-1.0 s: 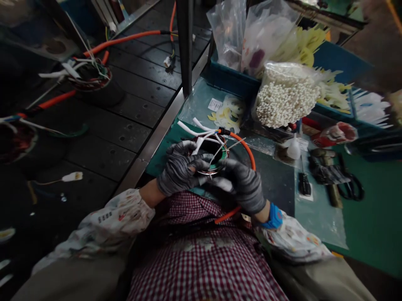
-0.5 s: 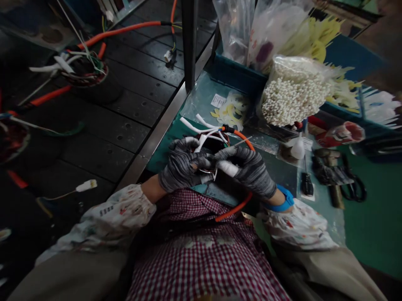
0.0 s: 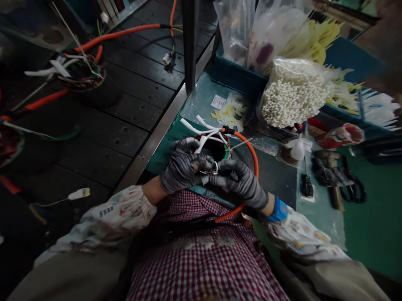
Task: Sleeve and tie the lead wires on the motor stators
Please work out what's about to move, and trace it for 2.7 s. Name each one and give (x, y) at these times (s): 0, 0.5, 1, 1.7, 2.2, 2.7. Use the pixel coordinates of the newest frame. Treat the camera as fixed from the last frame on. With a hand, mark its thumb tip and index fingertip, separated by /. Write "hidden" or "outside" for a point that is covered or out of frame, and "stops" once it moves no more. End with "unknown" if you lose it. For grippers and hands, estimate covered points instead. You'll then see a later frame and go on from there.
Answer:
motor stator with orange cable: (212, 156) (207, 155) (206, 152) (219, 177) (222, 177) (242, 168)
small white glue bottle: (299, 148) (299, 148) (297, 146) (228, 204) (245, 200) (260, 194)
white cable tie: (215, 168) (218, 161) (206, 172) (222, 216) (226, 211) (242, 204)
left hand: (210, 171)/(205, 165) (206, 171)/(202, 169) (208, 146)/(209, 134) (205, 203)/(220, 169) (222, 187)/(233, 167) (263, 162)/(258, 156)
right hand: (213, 178)/(213, 171) (230, 143)/(222, 142) (296, 148)/(301, 150) (223, 204)/(217, 196) (237, 197)/(232, 189) (251, 188)/(256, 200)

